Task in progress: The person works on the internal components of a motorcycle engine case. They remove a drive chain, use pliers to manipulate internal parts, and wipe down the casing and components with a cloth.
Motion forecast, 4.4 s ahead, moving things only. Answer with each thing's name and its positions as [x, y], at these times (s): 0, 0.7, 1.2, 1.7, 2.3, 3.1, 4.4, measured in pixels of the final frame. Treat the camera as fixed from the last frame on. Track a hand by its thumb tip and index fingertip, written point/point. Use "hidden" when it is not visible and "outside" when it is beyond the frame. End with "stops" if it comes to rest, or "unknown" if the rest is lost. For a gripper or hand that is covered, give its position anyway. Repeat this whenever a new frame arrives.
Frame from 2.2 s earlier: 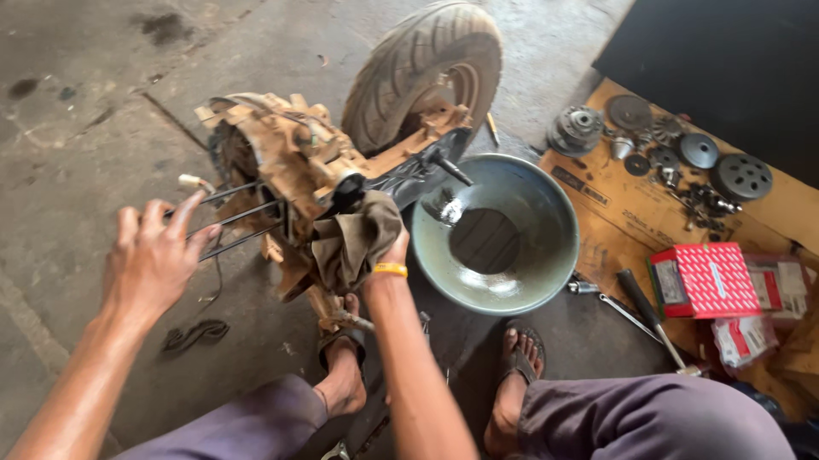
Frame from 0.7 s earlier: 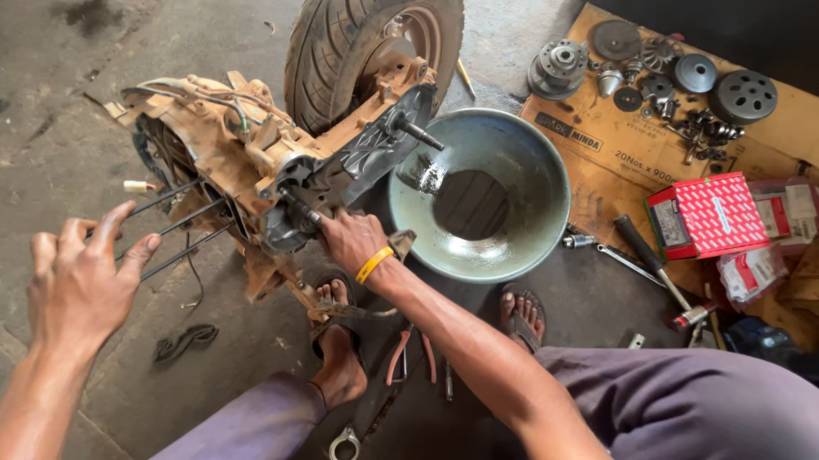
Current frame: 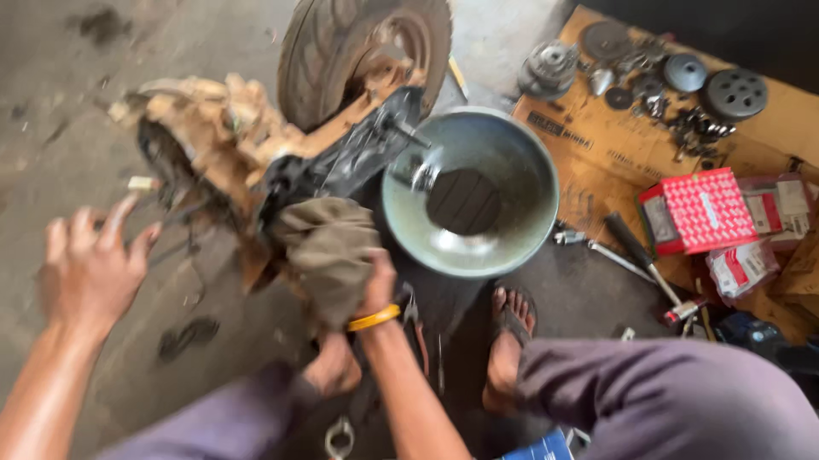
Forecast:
olive-brown cloth rag: [329, 252] [305, 213] [339, 249] [318, 222] [324, 227] [317, 216] [321, 207]
left hand: [156, 230]/[128, 209] [162, 235]/[132, 203] [171, 233]/[138, 202] [175, 230]/[141, 201] [179, 232]/[146, 205] stops
right hand: [370, 248]/[338, 237] [300, 204]/[308, 192] [352, 243]/[351, 234] [314, 230]/[313, 212] [324, 194]/[337, 194] [324, 211]/[330, 193] [325, 210]/[340, 198]

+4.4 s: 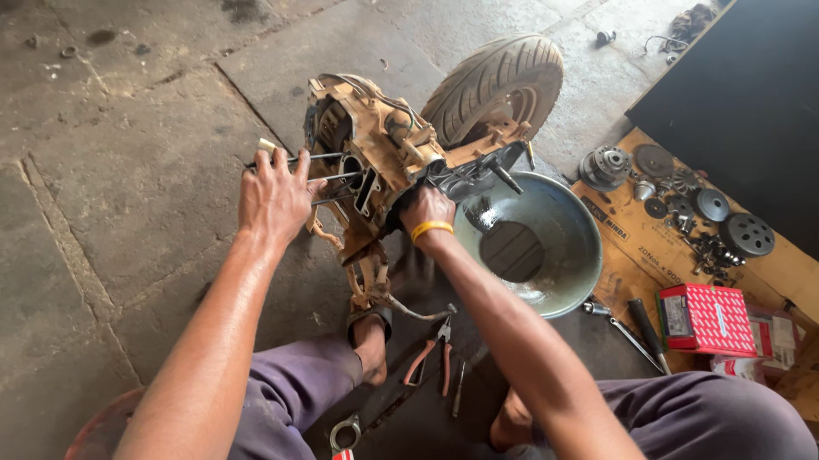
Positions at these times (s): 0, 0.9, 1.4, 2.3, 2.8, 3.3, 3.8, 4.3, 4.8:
olive-brown cloth rag: [404, 207] [519, 394] [499, 369] [439, 364] [457, 356] stops
left hand: [321, 179]/[299, 150] [311, 169]/[296, 138] [317, 205]/[297, 164] [340, 214]/[335, 203] [333, 197]/[324, 187] [333, 198]/[326, 190] [336, 199]/[327, 189] stops
right hand: [408, 210]/[421, 205] [531, 408]/[522, 382] [499, 391]/[503, 348] [434, 365]/[438, 319] [455, 367]/[460, 327] stops

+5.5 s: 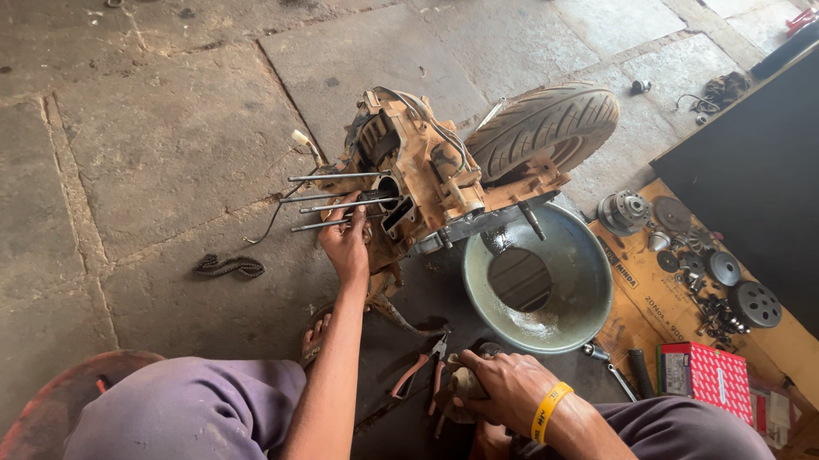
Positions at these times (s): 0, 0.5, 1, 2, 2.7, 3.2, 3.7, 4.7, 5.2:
olive-brown cloth rag: [461, 390] [461, 392] [444, 329] [323, 215] [367, 200] [325, 236] [340, 217] [392, 263] [283, 288]
left hand: [362, 208]/[357, 193] [363, 208]/[357, 194] [362, 259]/[374, 266] [317, 240]/[324, 230] [371, 220]/[366, 205] [311, 246]/[294, 249] [334, 208]/[334, 204] [377, 256]/[388, 277] [215, 280]/[224, 272]
right hand: [457, 404]/[466, 358] [456, 405]/[464, 362] [451, 327]/[468, 304] [397, 341]/[403, 324] [396, 361]/[398, 336] [393, 357]/[396, 328] [397, 358]/[395, 325] [403, 312]/[398, 266] [290, 327]/[278, 302]

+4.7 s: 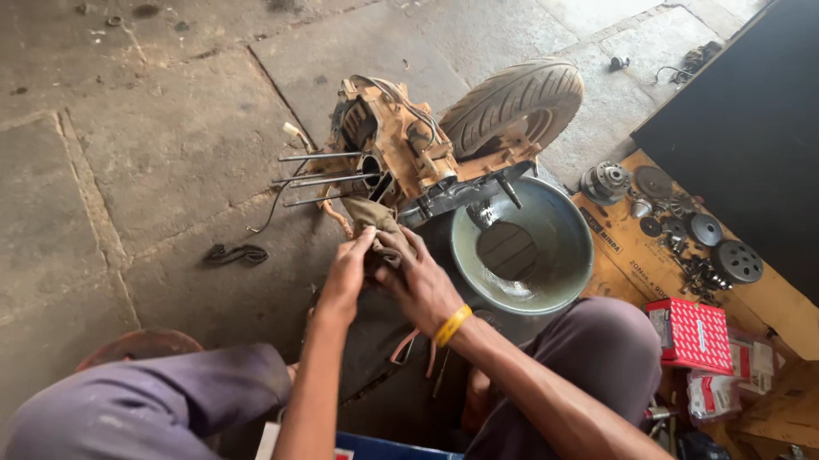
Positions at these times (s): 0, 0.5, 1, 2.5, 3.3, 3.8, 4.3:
olive-brown cloth rag: [377, 233] [289, 262] [355, 264] [281, 180] [323, 189] [316, 248] [309, 311]
scooter engine case with attached rear wheel: [407, 153] [407, 153] [407, 153] [402, 158] [429, 162] [454, 175] [454, 175]
left hand: [365, 230]/[378, 249] [223, 260]/[231, 254] [305, 282]/[334, 264] [316, 152]/[286, 145] [354, 169]/[323, 184] unknown
right hand: [388, 271]/[380, 231] [292, 294]/[279, 272] [352, 248]/[352, 241] [500, 137]/[526, 145] unknown

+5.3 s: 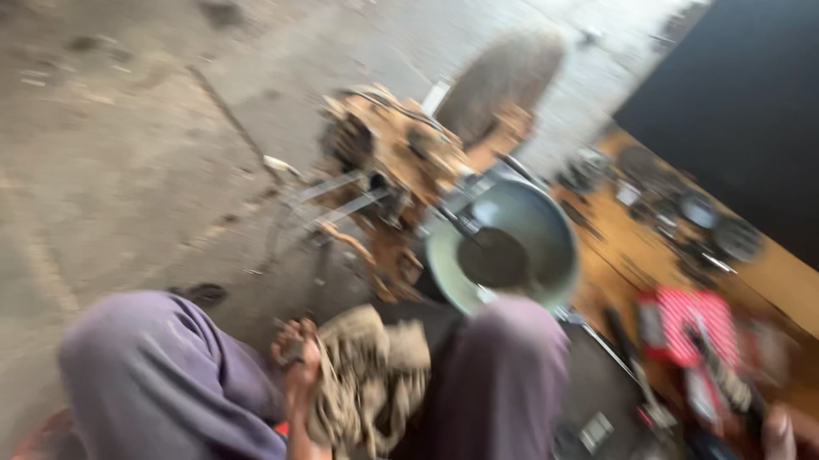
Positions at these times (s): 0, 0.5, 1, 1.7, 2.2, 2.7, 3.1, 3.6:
olive-brown cloth rag: [367, 377] [471, 340] [412, 306] [384, 401] stops
scooter engine case with attached rear wheel: [416, 166] [416, 166] [416, 166] [416, 166] [439, 170] stops
black utility knife: [719, 371] [443, 356] [400, 374] [503, 183] [431, 140] hidden hidden hidden
left hand: [307, 312]/[317, 300] [417, 355]/[440, 317] [333, 303]/[344, 279] [361, 266]/[359, 269] [362, 148]/[365, 153] [372, 150]/[368, 159] [372, 149]/[367, 158] [378, 145]/[372, 158]
right hand: [618, 317]/[619, 288] [455, 424]/[450, 389] [392, 378]/[416, 369] [514, 223]/[512, 194] [442, 155]/[428, 145] [433, 167]/[399, 175] [442, 180]/[414, 181] [437, 176]/[414, 170]

